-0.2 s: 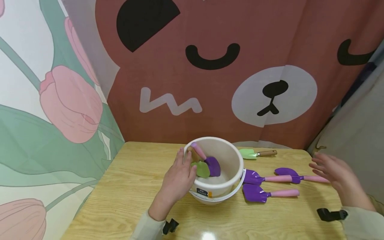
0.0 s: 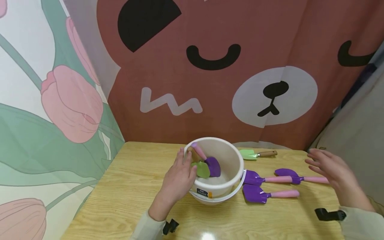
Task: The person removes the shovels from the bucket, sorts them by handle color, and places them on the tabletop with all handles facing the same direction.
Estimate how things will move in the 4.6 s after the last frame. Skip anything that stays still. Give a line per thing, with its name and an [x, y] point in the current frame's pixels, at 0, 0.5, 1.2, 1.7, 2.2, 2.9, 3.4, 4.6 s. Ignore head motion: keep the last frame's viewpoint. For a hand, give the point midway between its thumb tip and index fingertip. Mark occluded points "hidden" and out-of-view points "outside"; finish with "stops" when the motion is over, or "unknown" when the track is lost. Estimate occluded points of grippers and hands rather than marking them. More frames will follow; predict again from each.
right hand: [314, 150] [298, 143] [275, 139] [261, 137] [251, 136] [235, 135] [228, 135] [212, 136]

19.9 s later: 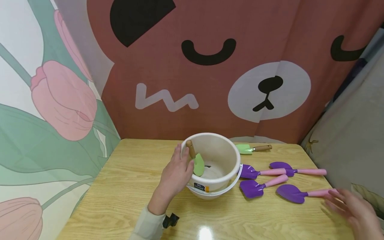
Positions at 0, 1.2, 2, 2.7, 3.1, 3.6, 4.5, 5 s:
right hand: [338, 192] [310, 162] [287, 150] [268, 141] [258, 138] [244, 135] [231, 133] [221, 135]

